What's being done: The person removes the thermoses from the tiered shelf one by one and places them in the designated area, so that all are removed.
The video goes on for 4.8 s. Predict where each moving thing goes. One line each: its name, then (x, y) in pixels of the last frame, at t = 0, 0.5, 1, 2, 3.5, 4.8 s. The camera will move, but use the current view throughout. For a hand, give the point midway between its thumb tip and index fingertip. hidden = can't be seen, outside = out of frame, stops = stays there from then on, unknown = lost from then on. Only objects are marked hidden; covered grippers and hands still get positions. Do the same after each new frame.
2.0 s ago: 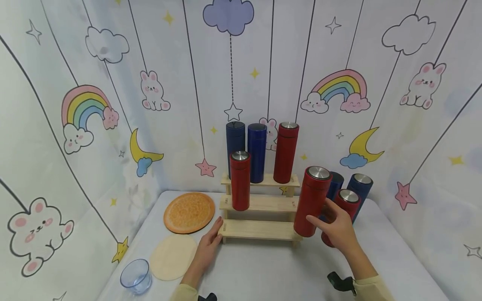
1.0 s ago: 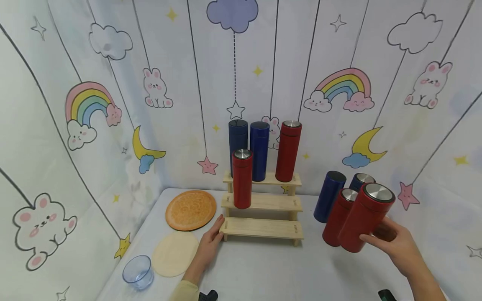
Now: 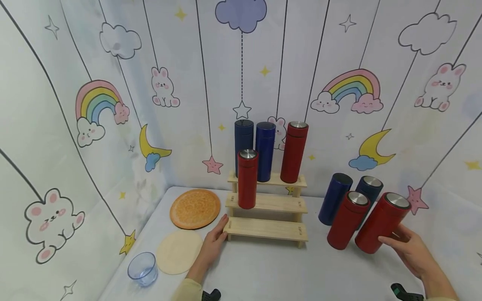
right hand: (384, 225) (379, 227) (379, 226) (422, 214) (302, 197) (255, 187)

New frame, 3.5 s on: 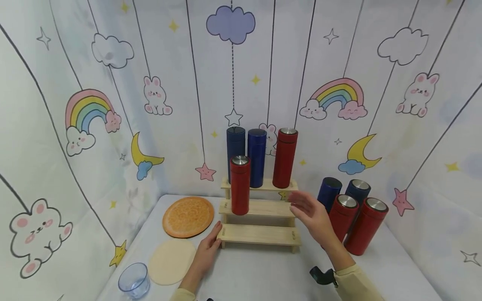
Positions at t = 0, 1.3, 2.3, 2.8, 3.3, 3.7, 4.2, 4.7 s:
red thermos: (240, 186) (240, 186) (240, 186) (246, 187) (262, 193) (274, 201) (291, 209) (314, 217)
right hand: (294, 201) (248, 193) (242, 191) (248, 192) (264, 198) (277, 207) (294, 215) (318, 223)

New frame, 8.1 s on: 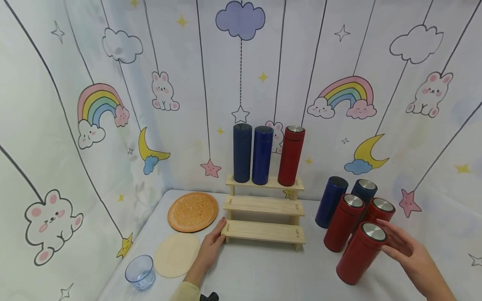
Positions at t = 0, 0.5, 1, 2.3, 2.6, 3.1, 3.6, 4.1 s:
red thermos: (291, 156) (291, 156) (291, 156) (291, 156) (291, 156) (291, 156) (292, 154) (306, 147)
right hand: (383, 231) (386, 199) (366, 166) (307, 144) (298, 149) (295, 150) (297, 148) (312, 142)

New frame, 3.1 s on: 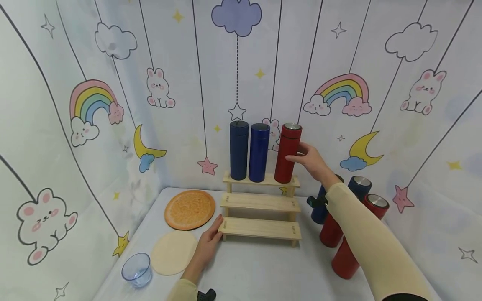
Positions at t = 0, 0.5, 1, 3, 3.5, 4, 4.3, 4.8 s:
red thermos: (288, 154) (289, 152) (303, 145) (421, 193) (403, 222) (389, 244) stops
right hand: (292, 148) (293, 146) (308, 139) (427, 191) unknown

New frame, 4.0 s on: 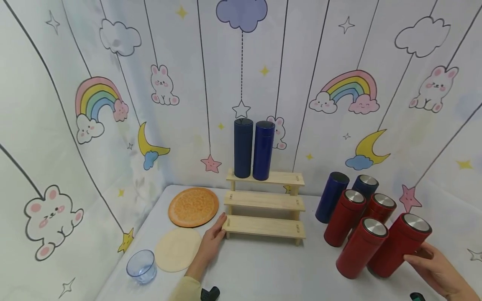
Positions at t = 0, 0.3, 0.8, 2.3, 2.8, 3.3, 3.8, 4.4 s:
red thermos: (398, 246) (397, 247) (397, 248) (418, 259) stops
right hand: (405, 246) (403, 247) (403, 248) (454, 213) (463, 175) (410, 150) (363, 137) (327, 134)

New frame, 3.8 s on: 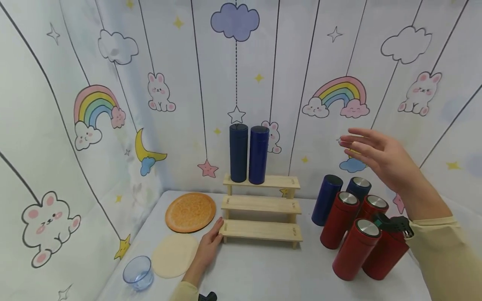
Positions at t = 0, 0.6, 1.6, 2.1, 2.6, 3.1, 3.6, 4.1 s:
glossy blue thermos: (258, 155) (258, 155) (258, 155) (258, 154) (259, 154) (264, 153) (270, 155) (287, 165)
right hand: (352, 140) (319, 137) (276, 151) (262, 157) (260, 158) (266, 155) (272, 158) (292, 169)

